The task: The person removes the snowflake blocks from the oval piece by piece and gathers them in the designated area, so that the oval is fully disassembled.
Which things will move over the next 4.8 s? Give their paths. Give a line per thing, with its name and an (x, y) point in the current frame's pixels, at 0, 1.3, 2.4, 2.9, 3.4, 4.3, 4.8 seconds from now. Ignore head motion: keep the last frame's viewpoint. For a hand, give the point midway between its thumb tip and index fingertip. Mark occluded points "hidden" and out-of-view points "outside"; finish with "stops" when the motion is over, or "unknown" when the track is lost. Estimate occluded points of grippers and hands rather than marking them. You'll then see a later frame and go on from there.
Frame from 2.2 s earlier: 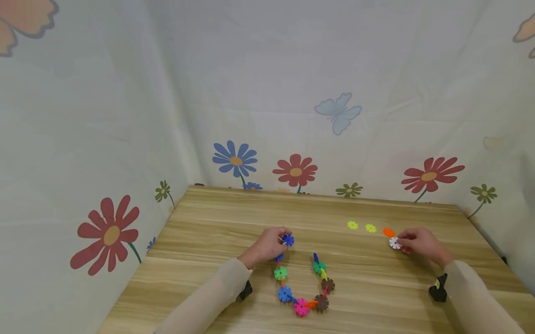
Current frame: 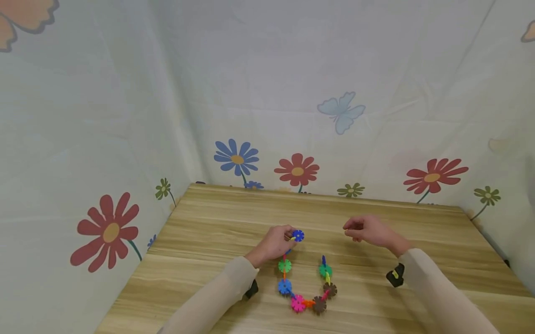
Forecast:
chain of multicolored snowflake blocks: (298, 303) (298, 303) (287, 292) stops
dark blue snowflake block: (298, 236) (306, 237) (311, 231) (316, 227) (348, 220) (381, 233) (383, 243)
yellow snowflake block: (292, 239) (300, 239) (303, 233) (303, 235) (299, 236) stops
right hand: (338, 230) (300, 230) (305, 226) (311, 221) (341, 216) (373, 228) (375, 239)

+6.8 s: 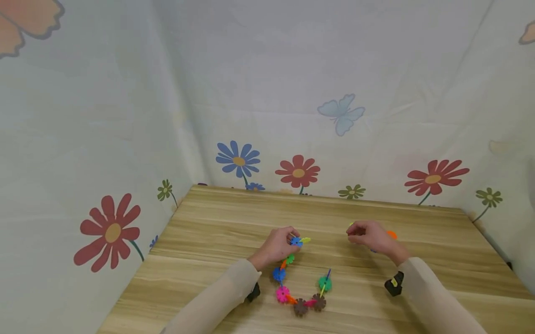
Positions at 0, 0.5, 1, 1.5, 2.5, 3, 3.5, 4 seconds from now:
chain of multicolored snowflake blocks: (283, 294) (283, 293) (283, 292) (283, 291) (277, 281) stops
yellow snowflake block: (306, 240) (307, 240) (309, 239) (309, 238) (313, 236) stops
light blue snowflake block: (297, 242) (299, 242) (300, 241) (302, 240) (305, 239) stops
right hand: (341, 234) (317, 236) (304, 238) (303, 238) (308, 237) stops

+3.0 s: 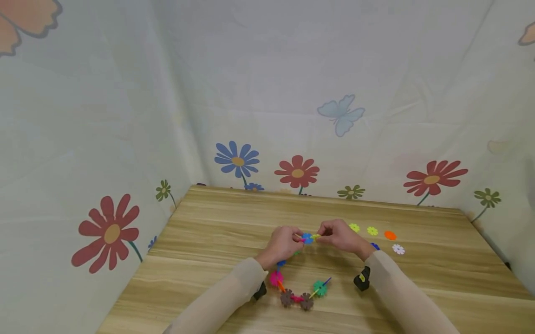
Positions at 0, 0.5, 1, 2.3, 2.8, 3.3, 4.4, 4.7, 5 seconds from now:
chain of multicolored snowflake blocks: (277, 279) (277, 279) (277, 282) (280, 285) (282, 287) (272, 288) stops
yellow snowflake block: (315, 237) (315, 236) (313, 234) (315, 237) (314, 237) hidden (370, 232) (362, 236) (355, 239)
light blue snowflake block: (308, 238) (307, 239) (306, 238) (309, 239) (306, 239) (296, 240) stops

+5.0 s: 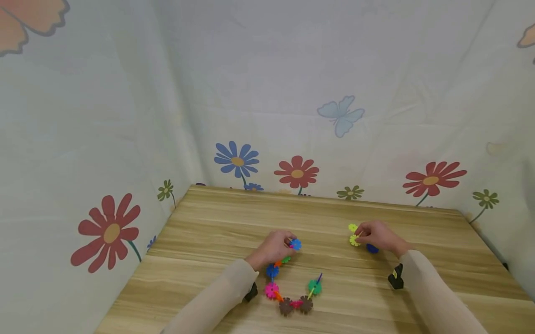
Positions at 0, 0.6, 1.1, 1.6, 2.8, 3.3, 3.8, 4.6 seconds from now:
chain of multicolored snowflake blocks: (272, 290) (272, 289) (273, 286) (273, 284) (276, 278) (277, 277) (277, 276) (264, 280)
light blue snowflake block: (296, 244) (299, 243) (301, 242) (304, 242) (307, 240) (310, 240) (309, 239) (336, 225)
right hand: (348, 237) (345, 237) (338, 234) (308, 236) (304, 237) (305, 237) (305, 236) (327, 223)

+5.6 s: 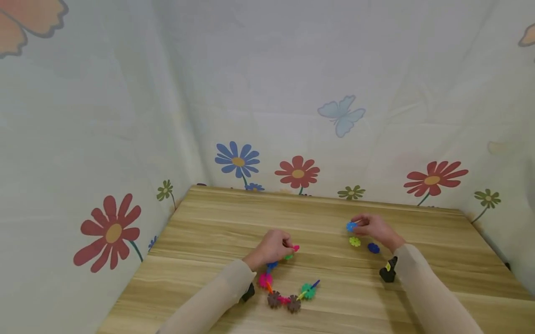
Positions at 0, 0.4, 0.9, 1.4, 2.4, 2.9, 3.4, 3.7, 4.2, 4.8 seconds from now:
chain of multicolored snowflake blocks: (266, 280) (268, 281) (269, 280) (270, 280) (274, 278) (275, 278) (277, 276) (279, 275) (280, 270) (279, 269)
light blue snowflake block: (351, 227) (343, 225) (337, 224) (332, 223) stops
pink snowflake block: (296, 248) (299, 250) (301, 250) (302, 250) (304, 247) (306, 247) (306, 247) (308, 244) stops
left hand: (288, 250) (291, 252) (293, 252) (293, 251) (296, 248) (298, 248) (299, 247) (298, 245) (297, 244) (301, 246)
right hand: (344, 223) (335, 224) (331, 223) (330, 219) (310, 238) (303, 245) (301, 245) (302, 243) (305, 239) (304, 239)

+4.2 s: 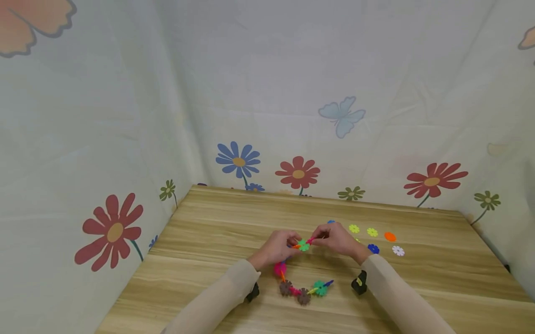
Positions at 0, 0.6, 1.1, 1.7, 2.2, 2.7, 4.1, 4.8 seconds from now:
chain of multicolored snowflake blocks: (280, 270) (279, 269) (278, 269) (263, 267) (265, 268) (269, 270) (274, 268) (275, 268)
pink snowflake block: (309, 241) (310, 241) (312, 242) (344, 226) (349, 232) (341, 239) (336, 241) hidden
left hand: (297, 245) (301, 246) (301, 249) (285, 246) (289, 247) (292, 249) (298, 246) (298, 246)
right hand: (305, 239) (304, 239) (306, 241) (338, 226) (343, 229) (334, 235) (325, 233) (307, 240)

